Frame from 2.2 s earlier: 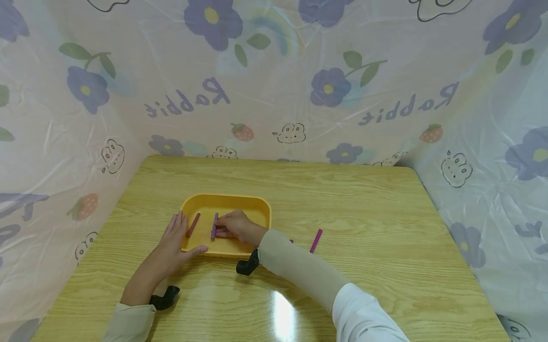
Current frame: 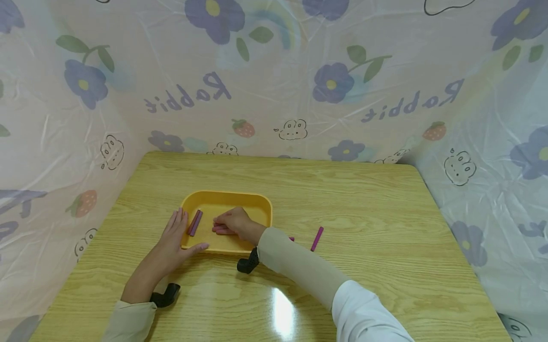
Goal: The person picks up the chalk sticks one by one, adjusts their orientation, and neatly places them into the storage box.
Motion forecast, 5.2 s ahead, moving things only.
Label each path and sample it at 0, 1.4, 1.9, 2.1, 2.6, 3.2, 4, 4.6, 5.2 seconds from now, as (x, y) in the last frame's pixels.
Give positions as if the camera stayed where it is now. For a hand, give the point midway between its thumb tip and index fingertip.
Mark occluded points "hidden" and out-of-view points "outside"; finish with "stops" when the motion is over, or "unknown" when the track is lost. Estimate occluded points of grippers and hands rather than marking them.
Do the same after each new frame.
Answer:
right hand: (214, 222) (218, 207) (251, 195) (268, 199) (277, 224) (276, 239) (276, 241) (276, 242) (280, 234)

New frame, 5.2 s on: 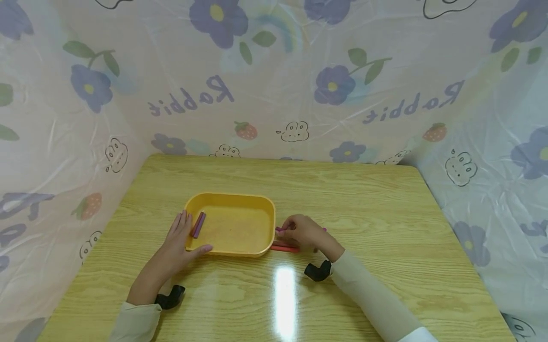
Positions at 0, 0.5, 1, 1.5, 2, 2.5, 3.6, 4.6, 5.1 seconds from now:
magenta chalk stick: (284, 230) (295, 210) (291, 207) (280, 206) (268, 207) (246, 213) (220, 218) (213, 225) (214, 226)
right hand: (283, 235) (295, 205) (293, 202) (282, 202) (269, 203) (247, 209) (220, 213) (212, 221) (212, 223)

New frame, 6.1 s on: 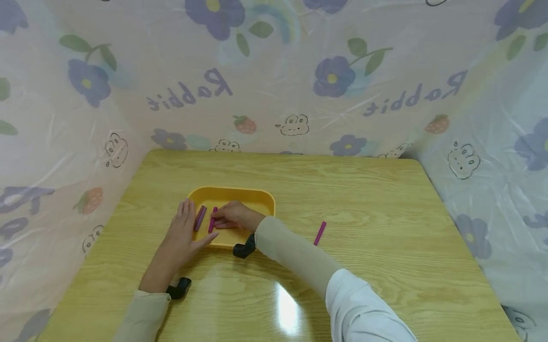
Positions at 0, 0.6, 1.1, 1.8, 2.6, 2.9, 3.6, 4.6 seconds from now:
right hand: (211, 218) (211, 219) (211, 219) (211, 217) (211, 209) (215, 204) (271, 211) (280, 236)

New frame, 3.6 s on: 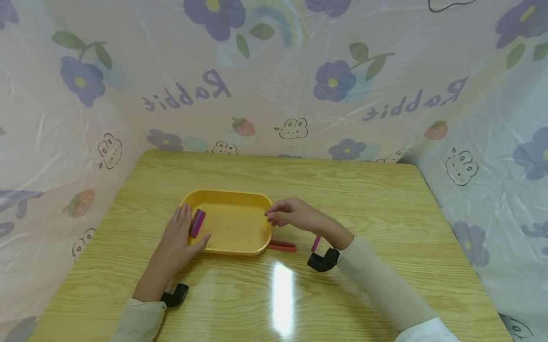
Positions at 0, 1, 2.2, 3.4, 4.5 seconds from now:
dusty red chalk stick: (283, 244) (283, 244) (281, 242) (282, 232) (284, 217)
right hand: (270, 215) (278, 241) (276, 242) (278, 237) (287, 214)

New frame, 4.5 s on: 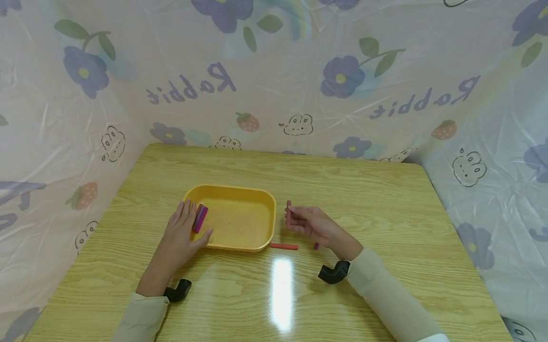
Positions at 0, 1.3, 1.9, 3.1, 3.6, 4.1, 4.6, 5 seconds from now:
dusty red chalk stick: (289, 215) (255, 217) (245, 217) (219, 216) (219, 221) stops
right hand: (291, 212) (256, 214) (245, 214) (219, 214) (219, 217) stops

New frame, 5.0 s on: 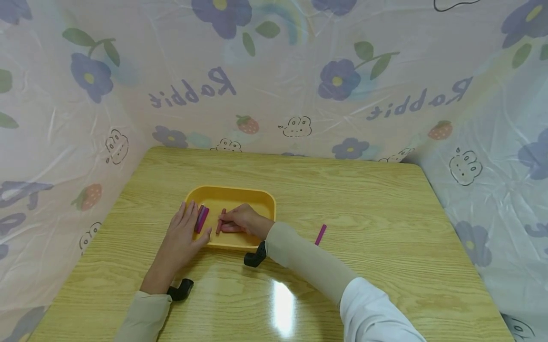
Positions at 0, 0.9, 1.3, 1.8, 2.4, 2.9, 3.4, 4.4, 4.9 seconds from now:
dusty red chalk stick: (221, 221) (207, 222) stops
right hand: (220, 220) (221, 220) (220, 218) (219, 214) (231, 205) (277, 209) (289, 225) (283, 249) (282, 249)

